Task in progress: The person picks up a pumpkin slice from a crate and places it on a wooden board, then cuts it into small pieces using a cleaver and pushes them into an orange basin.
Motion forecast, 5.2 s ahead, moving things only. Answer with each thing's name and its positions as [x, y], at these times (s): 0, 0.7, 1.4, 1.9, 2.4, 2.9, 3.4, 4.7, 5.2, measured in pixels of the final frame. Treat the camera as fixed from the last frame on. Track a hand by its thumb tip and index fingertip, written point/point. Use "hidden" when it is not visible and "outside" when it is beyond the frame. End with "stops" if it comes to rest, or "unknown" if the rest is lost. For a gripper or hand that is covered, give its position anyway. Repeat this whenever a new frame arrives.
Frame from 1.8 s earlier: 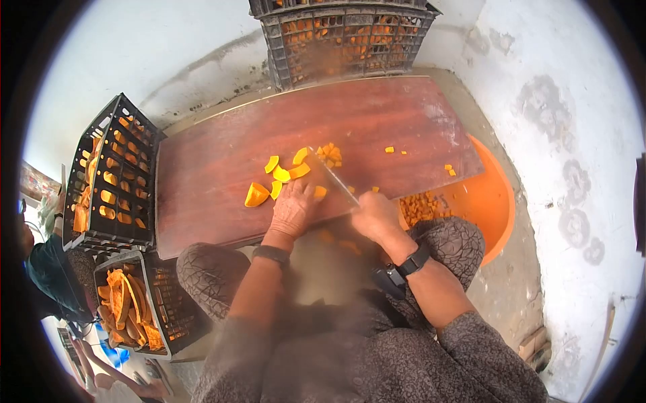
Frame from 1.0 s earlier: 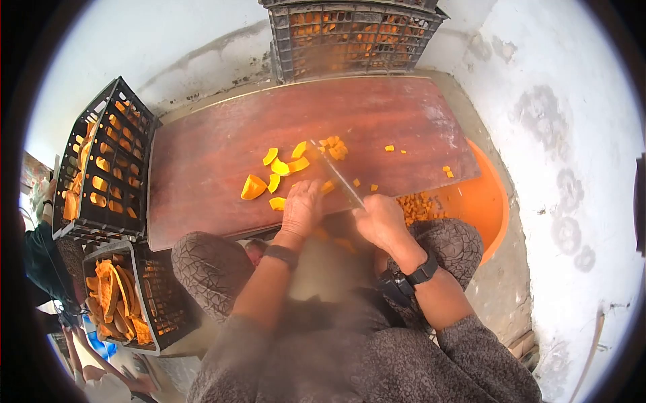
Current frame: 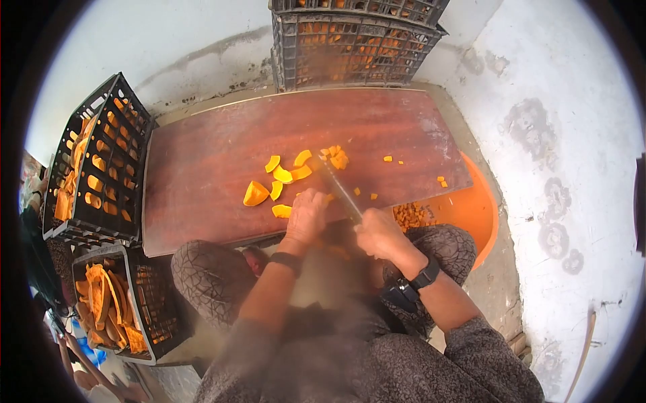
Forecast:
steel cleaver: [341, 190] [348, 183] [343, 192] [344, 195] [337, 187] [354, 182] [347, 187] [350, 197] [346, 193]
left hand: [325, 205]/[324, 199] [322, 209]/[327, 198] [325, 204]/[326, 196] [325, 206]/[328, 197] [325, 207]/[329, 198] [320, 198]/[325, 186] [315, 194]/[318, 183] [328, 199]/[333, 194] [328, 198]/[332, 194]

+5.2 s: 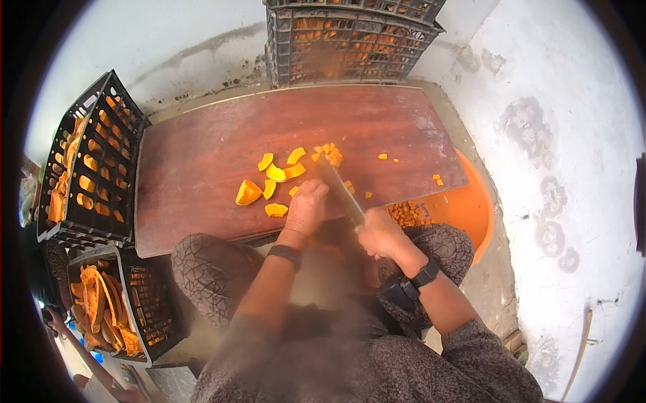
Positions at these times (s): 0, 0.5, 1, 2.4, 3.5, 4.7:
short pumpkin piece: [294, 191] [294, 191] [301, 202] [326, 200] hidden hidden
left hand: [322, 196]/[326, 193] [324, 197]/[328, 190] [296, 203]/[304, 191] [320, 208]/[321, 199] stops
right hand: [356, 227]/[366, 240] [354, 220]/[354, 223] [351, 226]/[355, 234] [355, 230]/[366, 238] [351, 228]/[356, 233] [352, 234]/[362, 243]

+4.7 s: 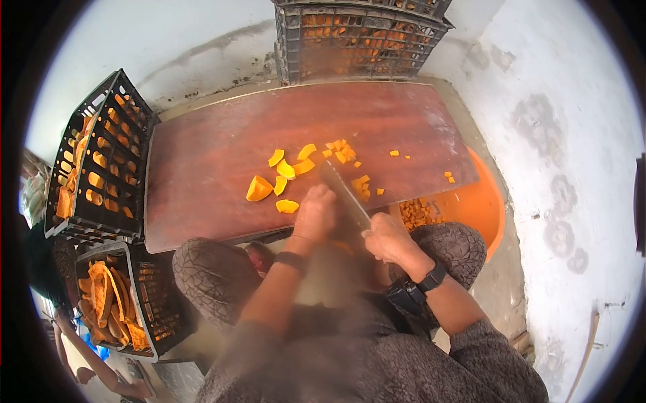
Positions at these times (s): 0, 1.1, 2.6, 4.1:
curved pumpkin slice: [287, 206] [292, 207] [336, 204] hidden
left hand: [329, 205]/[333, 200] [286, 212]/[292, 201] [333, 208]/[337, 196] [332, 208]/[338, 201]
right hand: [363, 231]/[373, 240] [357, 231]/[359, 238] [364, 232]/[375, 235] [366, 232]/[373, 237]

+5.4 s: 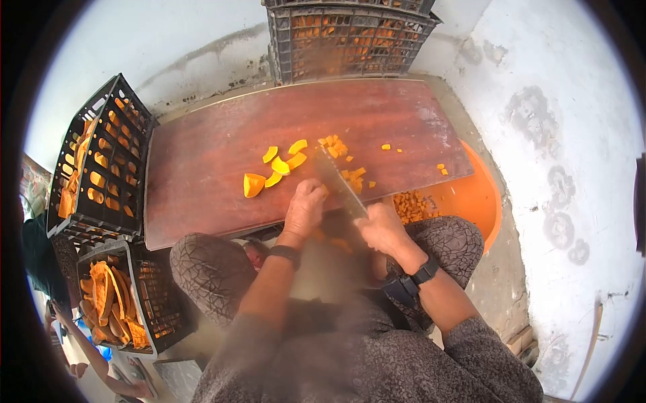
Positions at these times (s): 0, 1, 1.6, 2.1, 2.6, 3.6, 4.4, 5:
curved pumpkin slice: [281, 166] [281, 166] [279, 161] [298, 173] [318, 186] [322, 194] [326, 192] [319, 195]
left hand: [323, 197]/[324, 193] [319, 200]/[324, 195] [286, 184]/[286, 164] [284, 166]/[282, 157] [312, 196]/[313, 184] [314, 199]/[316, 192] stops

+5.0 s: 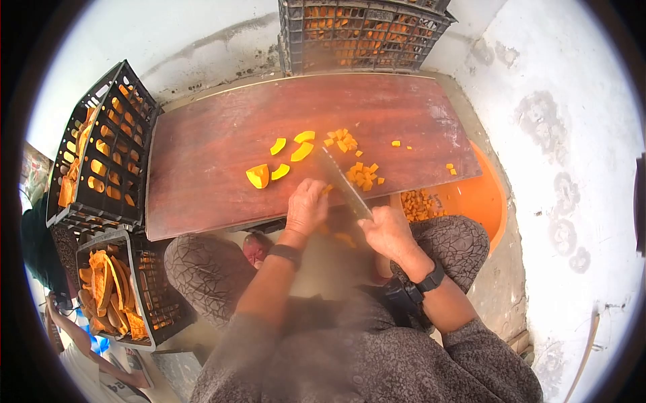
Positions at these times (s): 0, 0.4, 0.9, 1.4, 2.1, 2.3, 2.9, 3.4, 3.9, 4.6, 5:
steel cleaver: [347, 185] [346, 187] [346, 178] [345, 183] [340, 189] [335, 186] [354, 177] [344, 183] [350, 175] [334, 186] [327, 173]
narrow pumpkin slice: [281, 171] [281, 171] [281, 171] [281, 171] [281, 171] [281, 171] [281, 171] [300, 176] [319, 182] hidden hidden
left hand: [322, 194]/[323, 188] [322, 194]/[324, 191] [322, 195]/[327, 190] [323, 193]/[325, 189] [319, 195]/[324, 189] [319, 194]/[322, 189] [322, 194]/[328, 179] [285, 183]/[286, 166] [314, 194]/[320, 181] [322, 210]/[332, 192] [320, 198]/[331, 185]
right hand: [360, 222]/[373, 225] [361, 225]/[372, 228] [357, 215]/[364, 220] [360, 223]/[373, 227] [359, 226]/[370, 228] [358, 220]/[369, 228] [366, 214]/[372, 218] [362, 220]/[366, 230] [364, 212]/[372, 218] [358, 220]/[369, 223] [361, 209]/[361, 208]

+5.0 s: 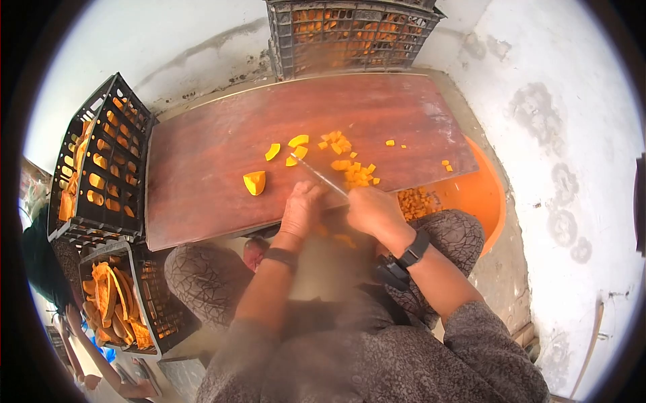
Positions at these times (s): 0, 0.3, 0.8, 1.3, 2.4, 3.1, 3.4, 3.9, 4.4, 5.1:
steel cleaver: [321, 176] [321, 176] [327, 174] [327, 186] [328, 184] [318, 177] [326, 174] [328, 190] [362, 159] [339, 161]
long pumpkin slice: [297, 156] [297, 156] [297, 156] [297, 156] [297, 156] [297, 156] [297, 156] [297, 156] [318, 140] [306, 177]
left hand: [316, 201]/[326, 188] [316, 198]/[326, 187] [316, 203]/[323, 196] [317, 204]/[328, 191] [318, 198]/[323, 193] [317, 195]/[319, 193] [320, 200]/[323, 198] [274, 169]/[273, 161] [313, 159]/[315, 139] [304, 189]/[301, 175]
right hand: [357, 211]/[357, 209] [357, 207]/[355, 204] [355, 212]/[361, 213] [356, 220]/[363, 219] [352, 217]/[361, 216] [351, 210]/[352, 216] [348, 211]/[353, 219] [352, 223]/[358, 231] [371, 194]/[375, 207] [357, 195]/[366, 201]

